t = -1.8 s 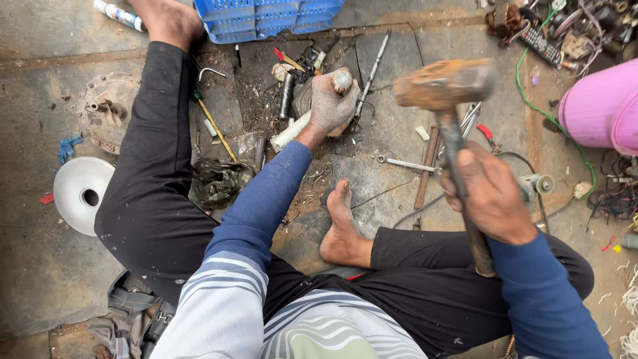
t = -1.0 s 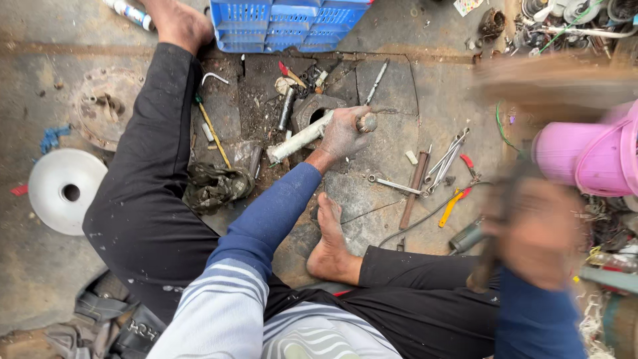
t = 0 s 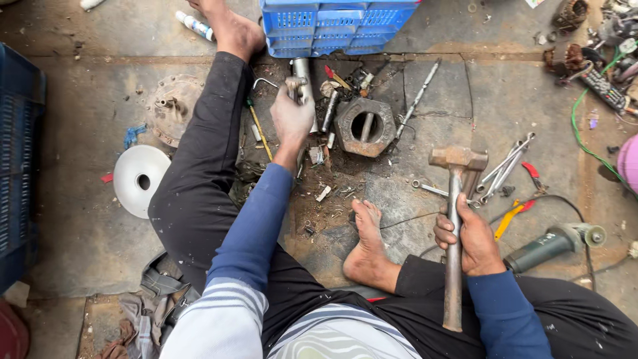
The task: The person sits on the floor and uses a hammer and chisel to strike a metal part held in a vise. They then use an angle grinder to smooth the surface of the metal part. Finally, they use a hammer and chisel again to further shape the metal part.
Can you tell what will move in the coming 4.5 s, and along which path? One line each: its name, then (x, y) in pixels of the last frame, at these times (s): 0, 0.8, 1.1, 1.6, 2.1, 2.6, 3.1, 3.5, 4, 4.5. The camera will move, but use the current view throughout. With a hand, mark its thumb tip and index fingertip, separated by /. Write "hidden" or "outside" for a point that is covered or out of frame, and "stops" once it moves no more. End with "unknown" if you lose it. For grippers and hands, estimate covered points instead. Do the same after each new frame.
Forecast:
rusty hammer with metal handle: (456, 199) (446, 207) (444, 204) (444, 203) (447, 211) (450, 225) (450, 227) (445, 226) (446, 235) (447, 236)
steel chisel with mushroomed head: (294, 100) (299, 128) (308, 157) (311, 160) (316, 157) (316, 159) (318, 160) (316, 158) (311, 159) (310, 157)
white tubular metal part: (304, 92) (337, 90) (363, 125) (370, 130) (364, 139) (358, 146) (352, 145) (351, 140) (349, 143) (346, 142)
left hand: (310, 94)/(299, 90) (329, 124)/(308, 105) (349, 152)/(332, 131) (349, 158)/(334, 137) (348, 158)/(333, 136) (346, 160)/(330, 135) (342, 158)/(331, 138) (340, 155)/(331, 139) (336, 155)/(329, 135) (336, 153)/(326, 135)
right hand: (465, 193)/(445, 210) (449, 199)/(442, 215) (448, 199)/(437, 214) (446, 198)/(435, 212) (452, 203)/(439, 215) (458, 213)/(440, 227) (456, 218)/(438, 232) (453, 218)/(435, 230) (454, 227)/(435, 238) (454, 228)/(435, 239)

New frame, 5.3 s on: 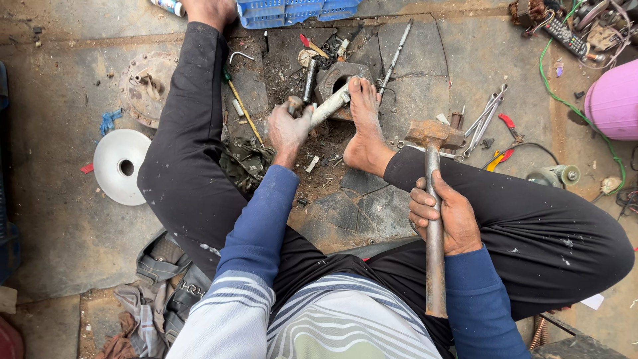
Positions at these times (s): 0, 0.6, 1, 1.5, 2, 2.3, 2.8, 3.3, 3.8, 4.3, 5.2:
rusty hammer with metal handle: (434, 179) (435, 177) (436, 175) (433, 161) (446, 119) (434, 123) (433, 128) (422, 131) (479, 132) (398, 185) (387, 202)
steel chisel with mushroomed head: (289, 120) (332, 58) (344, 66) (358, 73) (376, 94) (372, 96) (368, 93) (366, 97) (363, 98) (286, 126) (267, 128)
white tubular metal part: (332, 104) (315, 102) (315, 102) (315, 102) (315, 102) (315, 102) (315, 102) (315, 102) (315, 102) (331, 105) (321, 101)
left hand: (310, 108)/(295, 108) (353, 37)/(353, 46) (370, 50)/(356, 70) (383, 64)/(365, 83) (402, 88)/(392, 85) (401, 97)/(395, 84) (397, 99)/(387, 87) (390, 103)/(386, 95) (379, 107)/(378, 97) (320, 123)/(305, 99) (300, 121)/(287, 111)
right hand: (440, 172)/(422, 184) (442, 170)/(425, 182) (442, 168)/(425, 179) (438, 157)/(418, 171) (443, 129)/(430, 146) (437, 137)/(425, 153) (436, 140)/(426, 156) (415, 143)/(415, 155) (483, 147)/(454, 162) (391, 192)/(393, 207) (377, 210)/(379, 218)

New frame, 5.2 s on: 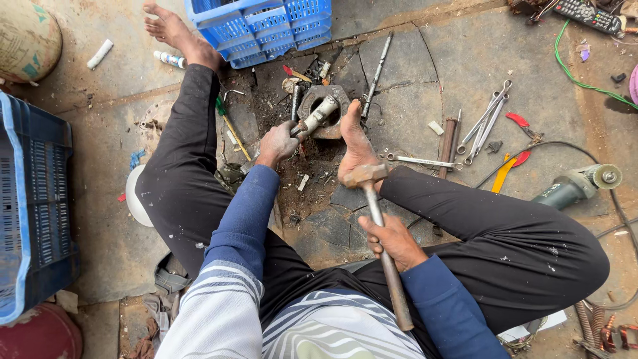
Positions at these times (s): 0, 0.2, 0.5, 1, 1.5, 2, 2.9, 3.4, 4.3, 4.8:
rusty hammer with metal handle: (376, 211) (359, 225) (379, 187) (457, 123) (449, 126) (453, 116) stops
steel chisel with mushroomed head: (275, 146) (276, 144) (279, 144) (276, 139) (286, 148) (313, 137) (383, 84) (394, 81) (401, 90) (397, 95)
olive camouflage rag: (231, 177) (231, 177) (231, 177) (231, 177) (231, 177) (231, 177) (305, 172) (348, 68) (363, 61) (356, 85)
left hand: (304, 137)/(294, 129) (304, 137)/(293, 125) (304, 137)/(295, 122) (301, 131)/(296, 120) (298, 136)/(294, 135) (312, 125)/(318, 127) (287, 158)/(284, 155) (338, 117)/(332, 87) (345, 65)/(340, 47) (332, 102)/(334, 88)
right hand: (361, 220)/(369, 228) (346, 233)/(357, 241) (367, 195)/(372, 199) (443, 116)/(446, 118) (436, 122)/(438, 126) (331, 145)/(346, 97) (384, 106)/(380, 113) (395, 102)/(391, 109) (401, 109)/(399, 116) (398, 112)/(397, 113)

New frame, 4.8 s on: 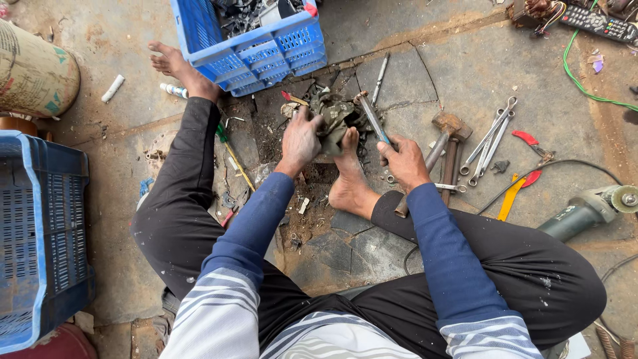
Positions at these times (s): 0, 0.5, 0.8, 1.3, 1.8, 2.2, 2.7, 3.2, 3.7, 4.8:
steel chisel with mushroomed head: (378, 127) (376, 128) (374, 128) (371, 132) (360, 133) (365, 121) (345, 129) (342, 126) (342, 129) (345, 124)
white tubular metal part: (304, 147) (304, 147) (284, 158) (296, 154) (307, 151) (322, 148) (318, 149) (316, 149) (318, 149) (302, 156)
left hand: (318, 135)/(319, 121) (324, 142)/(329, 132) (322, 148)/(327, 136) (320, 158)/(306, 138) (333, 125)/(329, 118) (314, 137)/(308, 125) (319, 157)/(309, 149) (319, 156)/(310, 149) (321, 157)/(310, 151) (360, 113)/(363, 107)
right hand: (379, 143)/(379, 144) (377, 145)/(376, 147) (376, 147)/(377, 149) (375, 150)/(376, 155) (366, 153)/(368, 158) (352, 143)/(356, 129) (336, 138)/(336, 128) (332, 139)/(334, 125) (335, 138)/(335, 125) (340, 146)/(341, 123)

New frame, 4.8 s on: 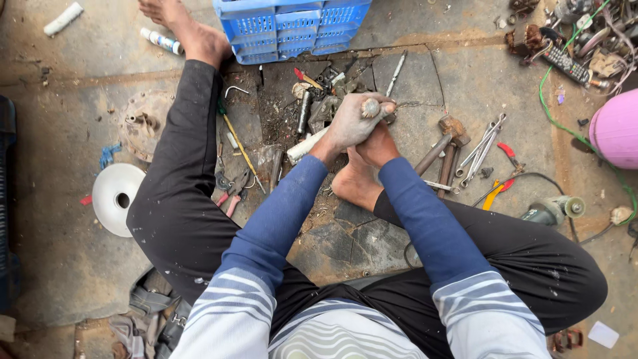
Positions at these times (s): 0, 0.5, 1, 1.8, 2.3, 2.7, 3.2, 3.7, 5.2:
rusty hammer with metal handle: (440, 147) (438, 146) (456, 162) (621, 223) (606, 177) (587, 179) (434, 170) (486, 174) (498, 162)
steel chisel with mushroomed head: (365, 113) (360, 114) (365, 120) (365, 117) (366, 129) (378, 121) (374, 127) (369, 123) (378, 131)
left hand: (395, 106)/(395, 100) (387, 105)/(371, 113) (394, 109)/(371, 119) (385, 121)/(378, 113) (389, 125)/(384, 112) (404, 129)/(395, 122) (401, 131)/(394, 118) (393, 127)/(389, 115) (406, 138)/(399, 130)
right hand: (348, 133)/(353, 110) (426, 133)/(424, 134) (445, 175)/(432, 173) (569, 164)/(523, 171) (561, 193)/(551, 182) (566, 211)/(534, 195) (439, 180)/(427, 196) (500, 189)/(477, 200) (506, 183)/(478, 191)

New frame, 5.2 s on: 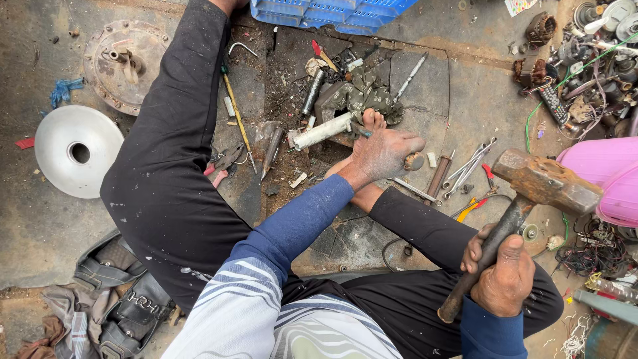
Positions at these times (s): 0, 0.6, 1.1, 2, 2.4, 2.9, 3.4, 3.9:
rusty hammer with metal handle: (516, 214) (494, 208) (607, 283) (460, 187) (438, 160) (503, 206) (464, 206) (456, 208)
steel chisel with mushroomed head: (389, 148) (387, 140) (385, 129) (380, 127) (381, 119) (362, 99) (359, 109) (382, 111)
left hand: (415, 161)/(412, 152) (413, 150)/(411, 141) (405, 139)/(409, 130) (399, 133)/(413, 118) (400, 127)/(403, 118) (388, 95)/(372, 102) (386, 104)/(368, 111) (401, 109)/(393, 113)
right hand: (525, 239)/(485, 234) (502, 227)/(467, 227) (623, 282)/(573, 253) (467, 215)/(451, 229) (454, 195)/(446, 201) (518, 222)/(472, 227) (477, 222)/(440, 228) (467, 220)/(434, 229)

